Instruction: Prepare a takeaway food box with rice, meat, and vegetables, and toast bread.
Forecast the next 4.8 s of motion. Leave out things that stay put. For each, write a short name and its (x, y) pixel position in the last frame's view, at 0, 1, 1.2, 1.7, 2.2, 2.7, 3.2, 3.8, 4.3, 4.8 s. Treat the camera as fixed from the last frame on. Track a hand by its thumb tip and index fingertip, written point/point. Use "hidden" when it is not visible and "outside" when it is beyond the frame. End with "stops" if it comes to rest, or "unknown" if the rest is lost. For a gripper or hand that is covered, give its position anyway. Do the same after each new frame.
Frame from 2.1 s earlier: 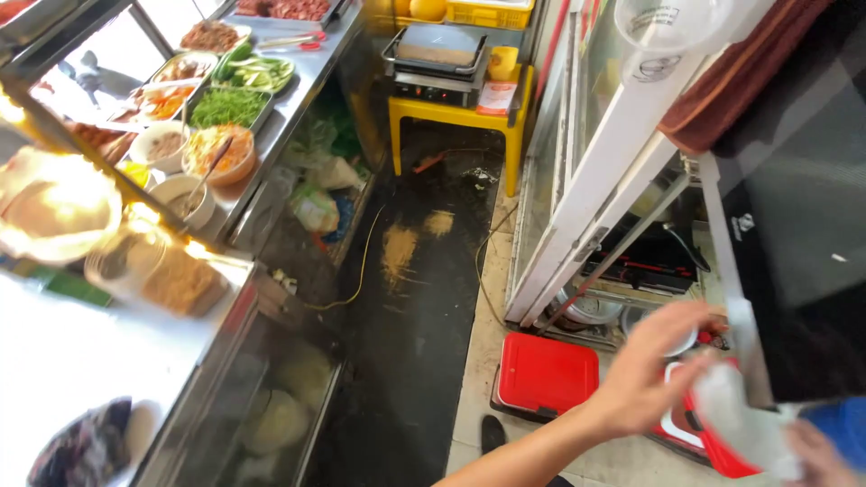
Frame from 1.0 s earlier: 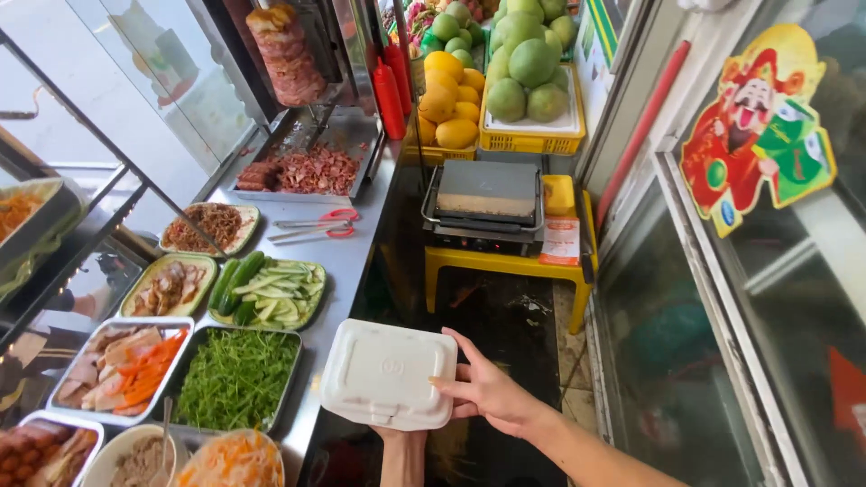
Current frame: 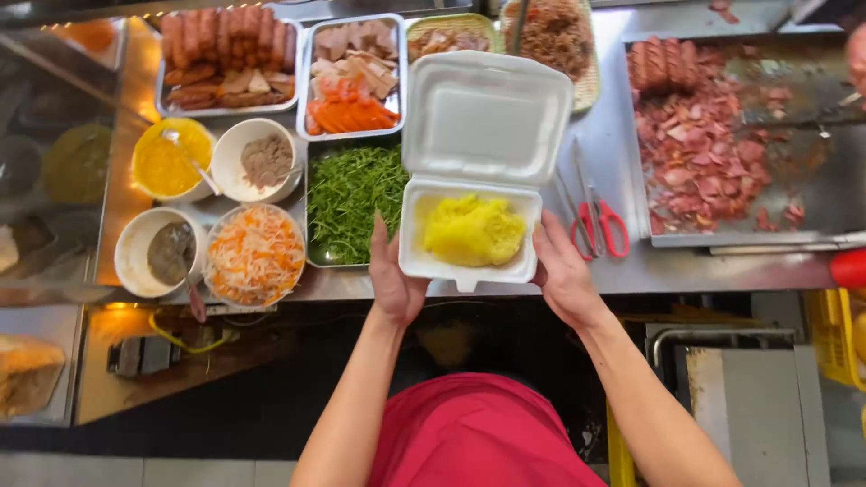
white foam takeaway box: (479, 183) (94, 250) (113, 241) (115, 247) (108, 245) (108, 245) (122, 192) (86, 182) (114, 192) (95, 201)
metal pâté spoon: (287, 173) (285, 174) (271, 178) (248, 184) (283, 190) (271, 180) (214, 189) (249, 168) (212, 190) (222, 158)
left hand: (390, 221)/(427, 200) (169, 299)/(163, 275) (165, 303)/(175, 275) (122, 302)/(168, 270) (111, 305)/(155, 269) (113, 305)/(156, 269) (146, 251)/(180, 216) (129, 252)/(166, 208) (150, 257)/(181, 224) (128, 273)/(164, 235)
right hand: (537, 232)/(522, 207) (300, 180)/(310, 157) (273, 171)/(279, 164) (263, 190)/(258, 184) (301, 186)/(301, 189) (286, 173)/(288, 175) (271, 216)/(252, 202) (297, 141)/(289, 151) (260, 179)/(261, 182) (266, 145)/(267, 146)

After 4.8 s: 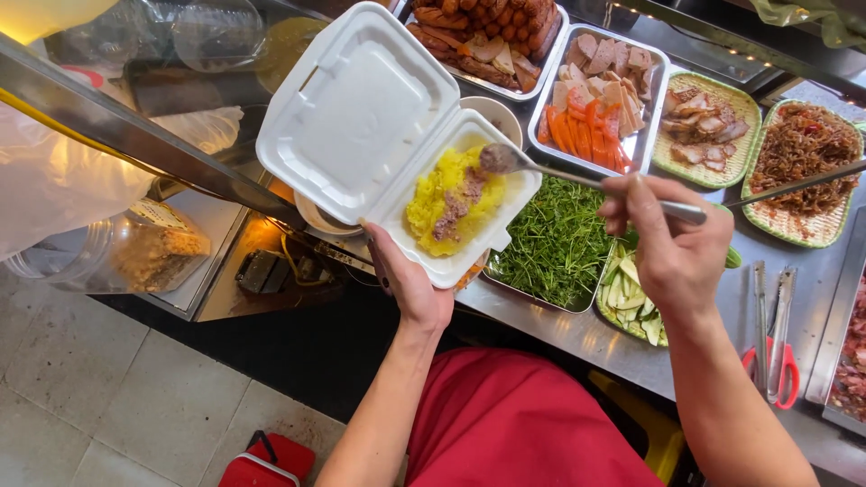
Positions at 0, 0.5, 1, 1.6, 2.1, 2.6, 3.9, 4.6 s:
white foam takeaway box: (406, 154) (397, 156) (404, 160) (403, 168) (431, 194) (664, 274) (811, 348) (811, 348)
metal pâté spoon: (575, 180) (524, 217) (521, 218) (532, 202) (520, 172) hidden (555, 111) (555, 111)
red-handled scissors: (767, 346) (767, 346) (767, 346) (767, 346) (767, 346) (767, 346) (857, 450) (844, 439)
left hand: (367, 228)/(389, 189) (367, 227)/(383, 192) (375, 224)/(398, 191) (369, 219)/(393, 192) (368, 239)/(403, 212) (566, 275)/(588, 256) (745, 299)/(716, 295) (711, 287)/(692, 275)
right hand: (631, 189)/(609, 181) (579, 221)/(555, 218) (564, 215)/(548, 213) (583, 230)/(569, 219) (545, 179)/(542, 165) (814, 364)/(833, 360) outside/(861, 447) (847, 482)/(850, 438)

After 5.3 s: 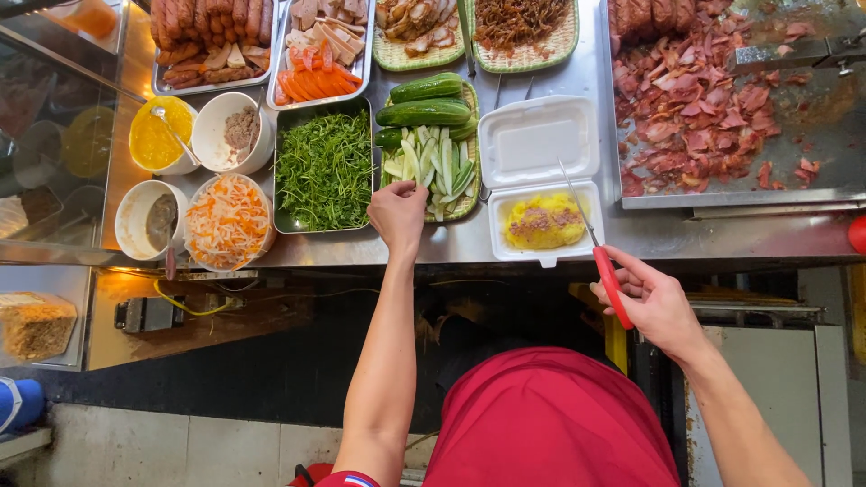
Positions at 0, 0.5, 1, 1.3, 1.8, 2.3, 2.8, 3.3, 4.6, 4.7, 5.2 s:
white foam takeaway box: (541, 187) (541, 187) (541, 187) (541, 187) (541, 187) (525, 174) (483, 167) (529, 180) (585, 184) (580, 181) (568, 176)
red-handled scissors: (599, 253) (596, 267) (594, 275) (594, 286) (629, 271) (606, 220) (570, 210) (580, 201) stops
red squeeze bottle: (858, 233) (858, 233) (858, 233) (858, 233) (858, 233) (858, 233) (858, 233) outside (742, 232) (753, 221) (811, 211)
cucumber strip: (422, 193) (463, 155) (546, 212) (526, 202) (547, 209) (535, 208) (504, 198) (540, 215) (594, 216) (588, 216) (576, 218)
left hand: (420, 186)/(411, 181) (457, 149)/(458, 149) (520, 215)/(525, 220) (507, 209)/(512, 213) (514, 218)/(495, 224) (480, 201)/(489, 205) (440, 196)/(470, 178) (480, 202)/(511, 190) (524, 200)/(561, 196) (520, 201)/(556, 191) (509, 198)/(554, 189)
right hand: (599, 293)/(601, 250) (612, 281)/(577, 277) (609, 283)/(580, 284) (614, 292)/(579, 296) (633, 283)/(608, 277) (596, 225)/(610, 194) (602, 220)/(615, 204) outside (728, 240)/(795, 207) (737, 239)/(814, 206) (788, 236)/outside

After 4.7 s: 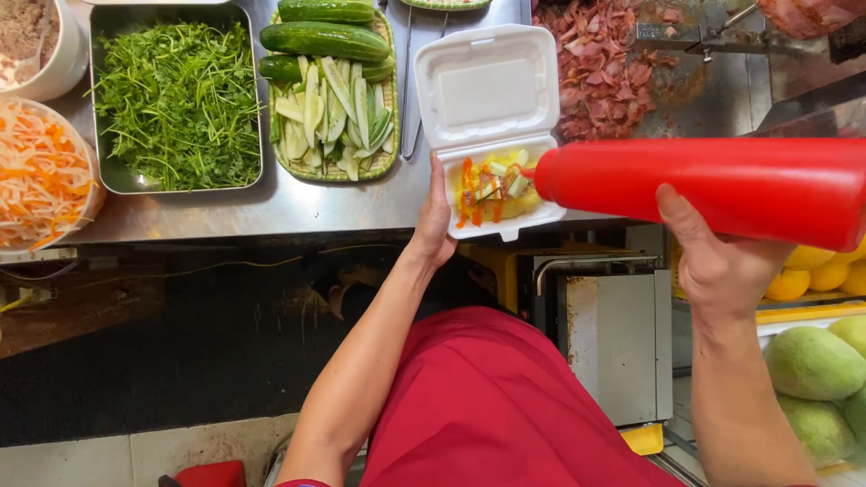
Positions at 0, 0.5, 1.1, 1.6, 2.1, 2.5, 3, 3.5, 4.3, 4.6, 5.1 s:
white foam takeaway box: (494, 143) (483, 137) (516, 127) (411, 136) (84, 344) outside outside outside outside outside outside
metal tongs: (413, 88) (413, 88) (413, 88) (413, 88) (413, 88) (435, 84) outside outside outside outside outside
red squeeze bottle: (701, 187) (736, 178) (684, 186) (777, 182) (729, 204) hidden hidden hidden hidden hidden hidden
cucumber strip: (501, 180) (491, 182) (511, 176) (424, 187) (165, 351) (27, 427) outside outside hidden hidden hidden
left hand: (436, 162)/(469, 153) (424, 159)/(467, 151) (449, 144)/(492, 138) (346, 173)/(392, 149) (54, 439)/(89, 343) outside outside outside outside outside outside
right hand: (656, 204)/(720, 172) (691, 201)/(760, 172) (738, 192)/(690, 179) (728, 202)/(688, 183) (426, 133)/(435, 111) (442, 94)/(464, 97) (71, 276)/(46, 228) outside outside outside (15, 370)/outside

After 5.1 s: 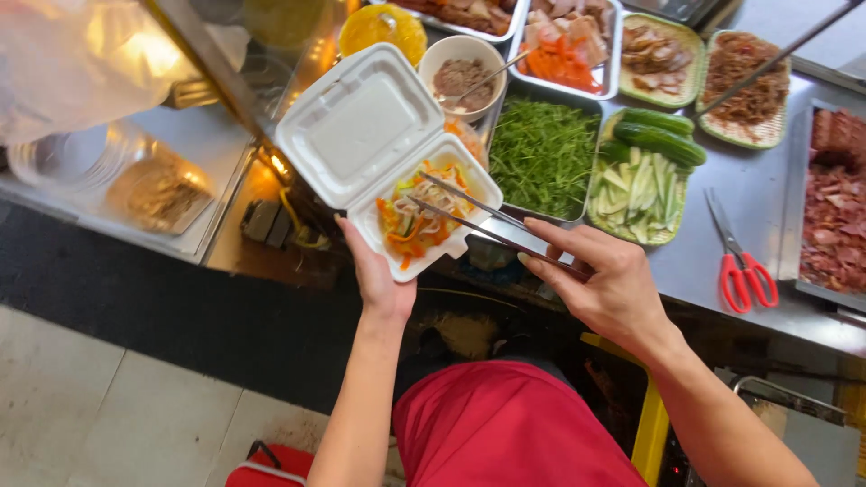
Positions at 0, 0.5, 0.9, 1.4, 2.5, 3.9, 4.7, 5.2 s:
white foam takeaway box: (395, 168) (475, 111) (433, 80) (395, 53) (370, 55) (489, 44) (700, 221) (754, 203)
metal tongs: (494, 223) (698, 88) (557, 15) outside outside (648, 46) outside outside
bunch of pickled carrot and radish shreds: (421, 210) (493, 147) (454, 119) (420, 95) (402, 103) (507, 115) (687, 261) (723, 243)
pale pork slice: hidden hidden (471, 8) (471, 8) (375, 147) (459, 139) (654, 260) (690, 234)
reddish sausage strip: hidden hidden hidden hidden hidden (578, 14) (837, 177) (775, 215)
left hand: (343, 220)/(378, 185) (407, 166)/(433, 137) (375, 151)/(393, 124) (339, 113)/(366, 95) (318, 105)/(355, 91) (418, 87)/(448, 87) (638, 224)/(637, 243) (678, 208)/(656, 211)
right hand: (538, 262)/(536, 220) (676, 143)/(685, 116) (554, 54)/(559, 32) (517, 12)/outside outside (669, 83)/(674, 59) outside outside

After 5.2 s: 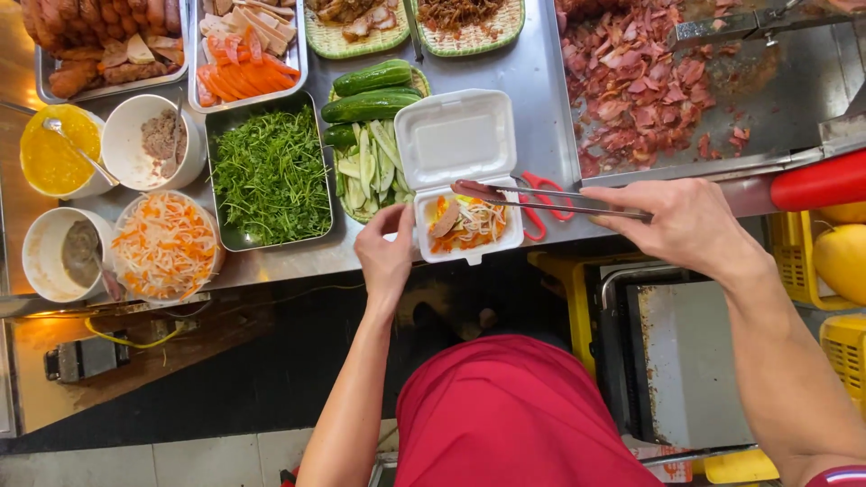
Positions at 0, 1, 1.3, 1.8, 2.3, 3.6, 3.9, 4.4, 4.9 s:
white foam takeaway box: (461, 184) (461, 184) (461, 184) (461, 184) (461, 184) (466, 166) (450, 166) (372, 147) (162, 194)
red-handled scissors: (537, 198) (527, 191) (565, 224) (521, 278) (518, 286) (565, 195) (567, 188) (522, 181) (522, 181)
metal tongs: (562, 202) (652, 122) (652, 122) (652, 122) (652, 122) (652, 122) (652, 122) (652, 122) (507, 47)
bunch of pickled carrot and radish shreds: (475, 219) (475, 219) (475, 219) hidden hidden (484, 214) (470, 212) (410, 195) (239, 220)
pale pork slice: (444, 221) hidden hidden hidden hidden (449, 205) (431, 209) (364, 204) (198, 246)
reddish sausage strip: (478, 191) (464, 201) (465, 196) (475, 209) (460, 200) (489, 202) (472, 199) (408, 182) (234, 207)
left hand: (409, 208)/(405, 209) (445, 204)/(435, 198) (444, 201)/(442, 194) (448, 204)/(453, 198) (444, 200)/(445, 194) (412, 198)/(423, 184) (400, 196)/(435, 184) (323, 201)/(356, 173) (141, 254)/(190, 203)
right hand: (601, 221)/(591, 188) (530, 217)/(532, 182) (563, 252)/(572, 216) (533, 281)/(505, 293) (527, 289)/(499, 300) (551, 182)/(540, 172) (545, 187)/(549, 173) (635, 162)/(672, 144) (542, 81)/(551, 57)

